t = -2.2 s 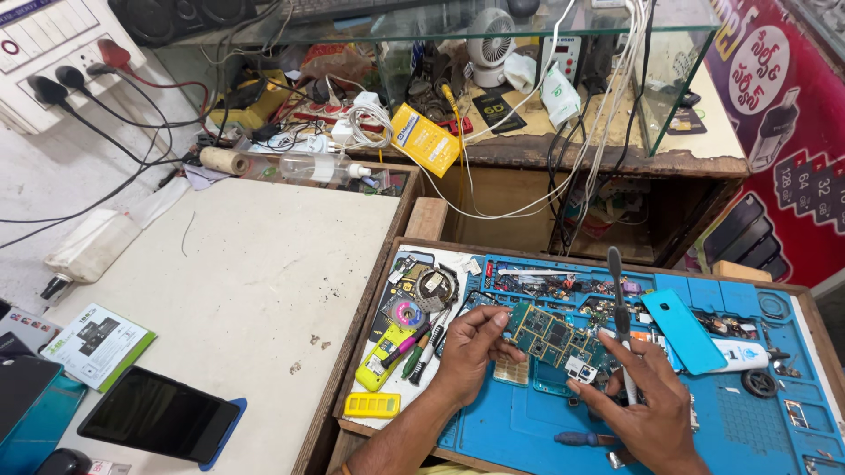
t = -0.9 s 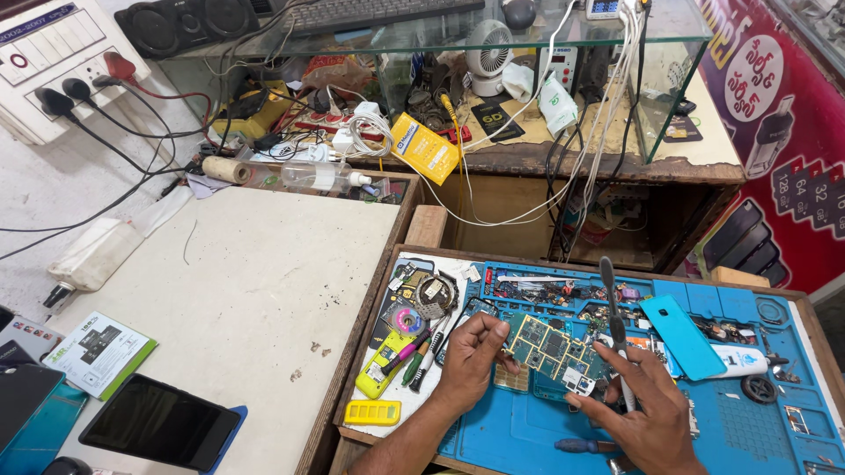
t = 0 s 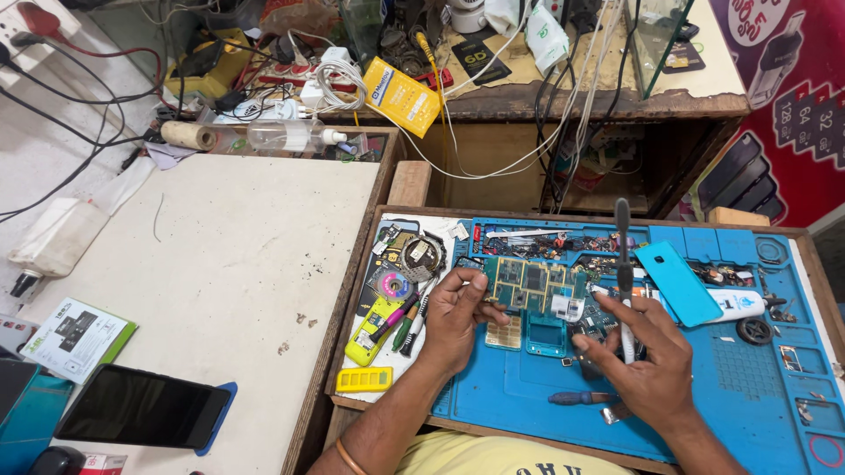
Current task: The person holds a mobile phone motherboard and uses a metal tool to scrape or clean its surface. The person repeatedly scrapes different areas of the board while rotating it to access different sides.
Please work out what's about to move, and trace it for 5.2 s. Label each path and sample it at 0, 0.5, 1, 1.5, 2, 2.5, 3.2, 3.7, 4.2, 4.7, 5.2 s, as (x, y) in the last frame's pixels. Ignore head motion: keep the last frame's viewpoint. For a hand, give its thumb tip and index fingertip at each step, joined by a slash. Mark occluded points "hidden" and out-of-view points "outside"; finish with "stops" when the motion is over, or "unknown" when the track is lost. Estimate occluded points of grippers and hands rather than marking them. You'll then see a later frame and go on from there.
green phone motherboard with gold traces: (537, 288) (562, 295) (569, 320) (577, 338) (572, 344) (568, 341) (566, 334) (569, 338) (568, 339) (569, 337) (572, 332)
gray and white toothbrush: (625, 274) (632, 265) (619, 270) (618, 272) (610, 276) (606, 275) (590, 284) (596, 280) (590, 282) (590, 281) (601, 275)
left hand: (481, 280)/(490, 283) (519, 319)/(509, 314) (534, 335)/(540, 325) (541, 350)/(543, 346) (545, 358)/(538, 360) (543, 352)/(536, 356) (540, 347)/(534, 351) (543, 353)/(538, 356) (544, 352)/(539, 355) (544, 351)/(539, 354) (541, 345)/(539, 347)
right hand: (582, 343)/(601, 297) (621, 315)/(613, 297) (613, 320)/(607, 315) (615, 318)/(609, 317) (608, 322)/(602, 320) (607, 322)/(600, 315) (589, 334)/(587, 325) (595, 328)/(594, 321) (591, 331)/(587, 324) (592, 329)/(588, 321) (599, 324)/(595, 321)

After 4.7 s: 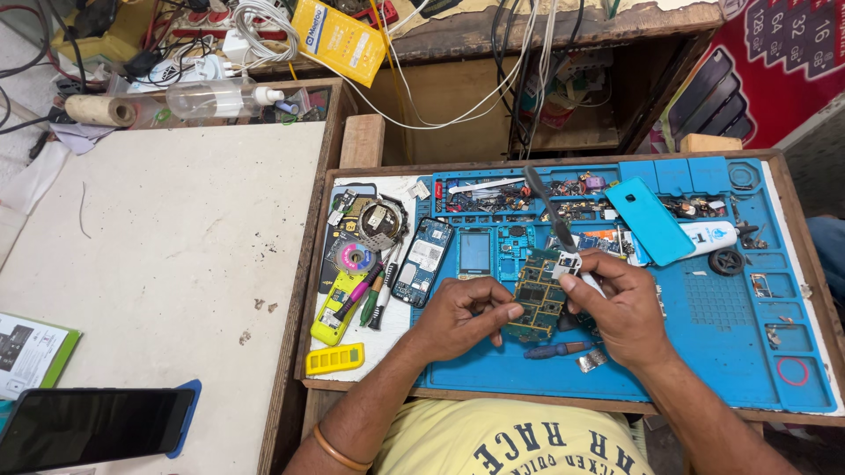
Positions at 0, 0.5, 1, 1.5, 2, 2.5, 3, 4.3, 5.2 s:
green phone motherboard with gold traces: (541, 294) (544, 289) (528, 281) (510, 267) (514, 271) (515, 275) (516, 281) (548, 263) (539, 264)
gray and white toothbrush: (561, 232) (572, 225) (555, 235) (580, 220) (597, 213) (583, 228) (584, 219) (604, 216) (592, 217)
left hand: (517, 312)/(512, 315) (513, 306)/(512, 308) (500, 289)/(499, 287) (480, 269)/(484, 270) (484, 272)/(487, 274) (484, 275)/(486, 275) (484, 273)/(490, 276) (483, 274)/(491, 264) (477, 267)/(486, 268)
right hand: (565, 283)/(561, 274) (572, 277)/(568, 274) (559, 285)/(554, 279) (572, 273)/(565, 254) (575, 274)/(573, 249) (570, 281)/(565, 265) (573, 276)/(566, 256) (602, 256)/(597, 257) (592, 261)/(583, 258)

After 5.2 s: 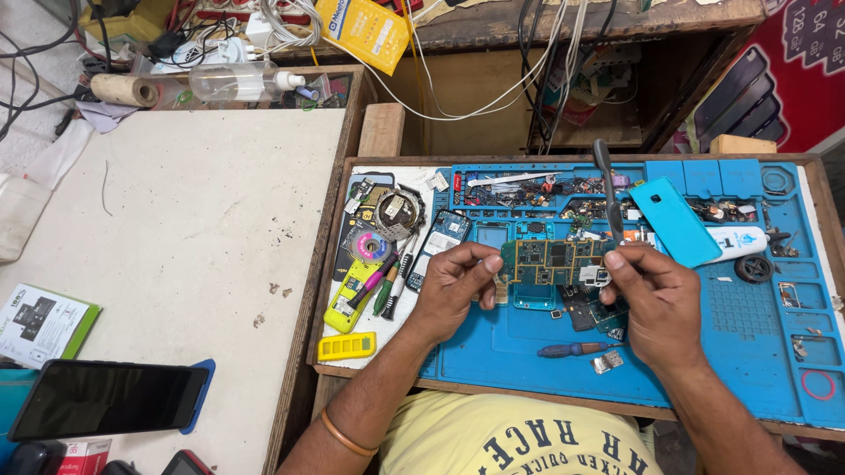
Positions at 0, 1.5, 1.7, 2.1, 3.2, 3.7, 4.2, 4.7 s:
green phone motherboard with gold traces: (557, 261) (531, 271) (530, 271) (529, 272) (563, 270) (561, 260) (561, 268) (559, 270)
gray and white toothbrush: (615, 216) (573, 267) (569, 266) (572, 260) (611, 226) (591, 218) (589, 218) (577, 237)
left hand: (494, 262)/(503, 263) (478, 249)/(497, 229) (476, 248)/(496, 226) (479, 249)/(496, 225) (510, 273)/(511, 268) (513, 291)/(503, 296) (526, 319)/(519, 319) (530, 326)/(524, 317)
right hand: (612, 262)/(603, 257) (582, 303)/(574, 288) (578, 306)/(572, 289) (576, 305)/(569, 281) (600, 279)/(597, 265) (605, 271)/(592, 278) (604, 271)/(594, 276) (586, 286)/(580, 288)

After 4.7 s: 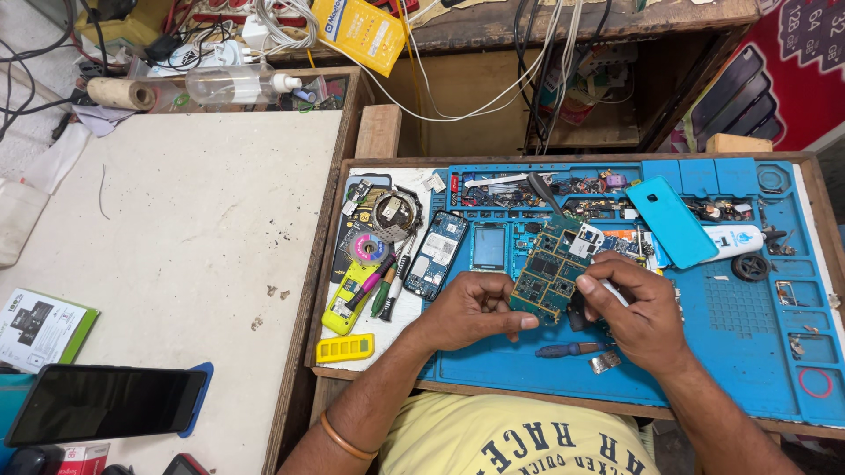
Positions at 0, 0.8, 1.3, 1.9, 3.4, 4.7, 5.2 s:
green phone motherboard with gold traces: (556, 268) (533, 258) (531, 258) (533, 282) (525, 275) (528, 268) (527, 268)
gray and white toothbrush: (573, 235) (570, 243) (618, 210) (604, 217) (591, 225) (602, 220) (600, 220)
left hand: (527, 324)/(521, 316) (504, 275)/(512, 275) (501, 271)/(509, 271) (503, 284)/(504, 288) (478, 243)/(503, 244) (464, 242)/(494, 258) (464, 242)/(495, 254)
right hand: (583, 284)/(577, 286) (577, 286)/(564, 281) (581, 285)/(593, 240) (579, 288)/(585, 251) (555, 316)/(569, 253) (559, 311)/(579, 250) (559, 313)/(578, 251)

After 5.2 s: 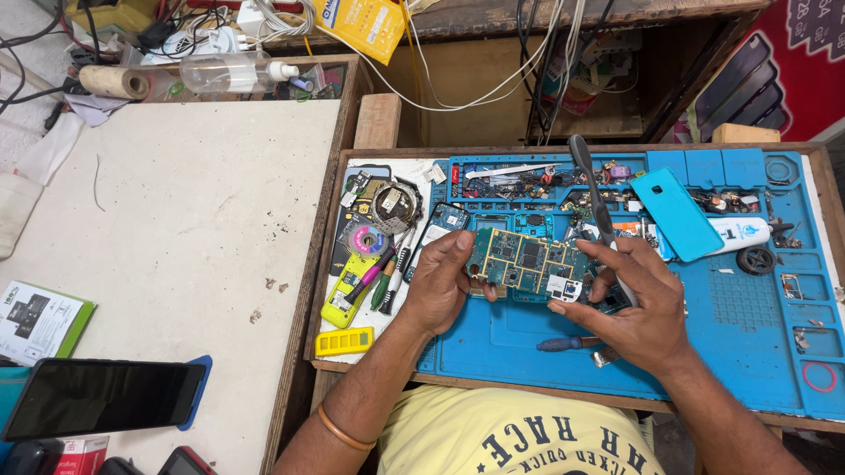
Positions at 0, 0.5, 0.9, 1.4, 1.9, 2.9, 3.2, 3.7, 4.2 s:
green phone motherboard with gold traces: (528, 264) (528, 264) (529, 266) (531, 265) (532, 264) (531, 263) (531, 263) (530, 275) (538, 278)
gray and white toothbrush: (602, 215) (602, 215) (602, 216) (608, 214) (604, 214) (605, 214) (605, 214) (610, 211) (585, 222)
left hand: (464, 237)/(495, 249) (463, 239)/(495, 249) (465, 238)/(494, 250) (468, 238)/(495, 251) (467, 239)/(488, 254) (468, 240)/(489, 253) (468, 240)/(490, 254) (476, 242)/(493, 256) (485, 249)/(501, 258)

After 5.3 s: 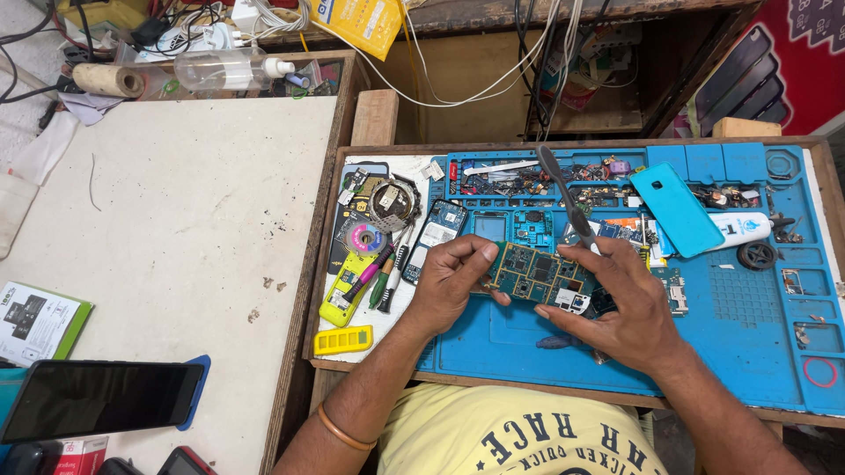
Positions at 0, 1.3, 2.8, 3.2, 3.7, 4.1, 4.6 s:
green phone motherboard with gold traces: (540, 278) (542, 278) (508, 199) (502, 193) (509, 206) (504, 209) (490, 209)
gray and white toothbrush: (577, 220) (575, 227) (552, 243) (530, 260) (561, 234) (544, 245) (538, 265)
right hand: (545, 319)/(564, 250) (548, 318)/(566, 253) (566, 278)/(558, 241) (561, 289)/(545, 254) (575, 277)/(568, 242) (559, 283)/(551, 243) (554, 295)/(544, 257)

